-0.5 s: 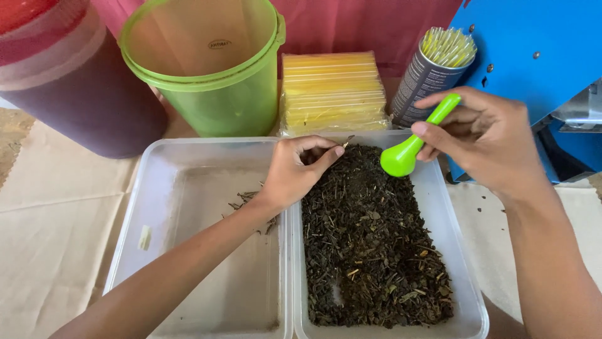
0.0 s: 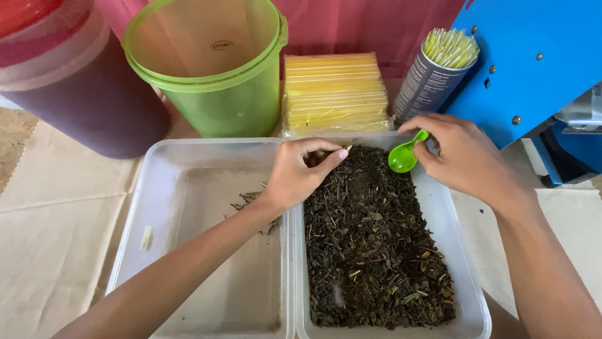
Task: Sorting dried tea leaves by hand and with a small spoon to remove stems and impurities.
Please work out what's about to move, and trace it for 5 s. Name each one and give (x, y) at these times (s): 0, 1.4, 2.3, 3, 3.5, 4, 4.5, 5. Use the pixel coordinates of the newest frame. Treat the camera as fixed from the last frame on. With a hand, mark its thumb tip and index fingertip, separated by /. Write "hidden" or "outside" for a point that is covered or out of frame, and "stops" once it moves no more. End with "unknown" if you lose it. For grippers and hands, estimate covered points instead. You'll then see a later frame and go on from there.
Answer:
small dried tea stem: (348, 149) (354, 163) (353, 160) (353, 158) (352, 153) (346, 146) stops
left hand: (346, 155)/(348, 151) (352, 165)/(357, 162) (349, 164)/(356, 159) (348, 163)/(355, 156) (344, 154)/(349, 149) (342, 149)/(344, 142) stops
right hand: (416, 146)/(401, 130) (364, 167)/(354, 160) (366, 163)/(354, 156) (365, 160)/(355, 157) (361, 166)/(357, 151) (352, 191)/(343, 189) (349, 202)/(336, 195) (351, 178)/(352, 176)

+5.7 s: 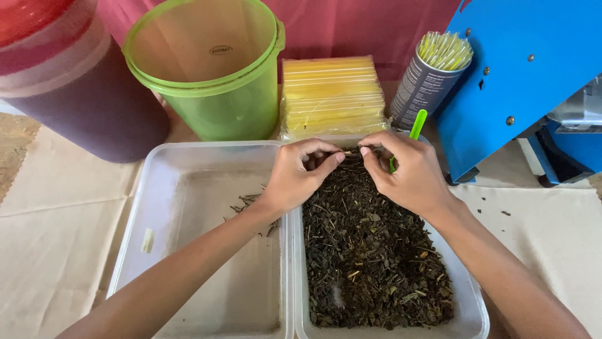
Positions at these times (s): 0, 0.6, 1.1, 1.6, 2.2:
left hand: (342, 154)/(344, 149) (345, 162)/(349, 156) (346, 160)/(349, 155) (342, 158)/(347, 155) (343, 169)/(346, 166)
right hand: (367, 148)/(359, 146) (353, 160)/(347, 155) (353, 157)/(345, 152) (350, 166)/(344, 158) (349, 169)/(346, 165)

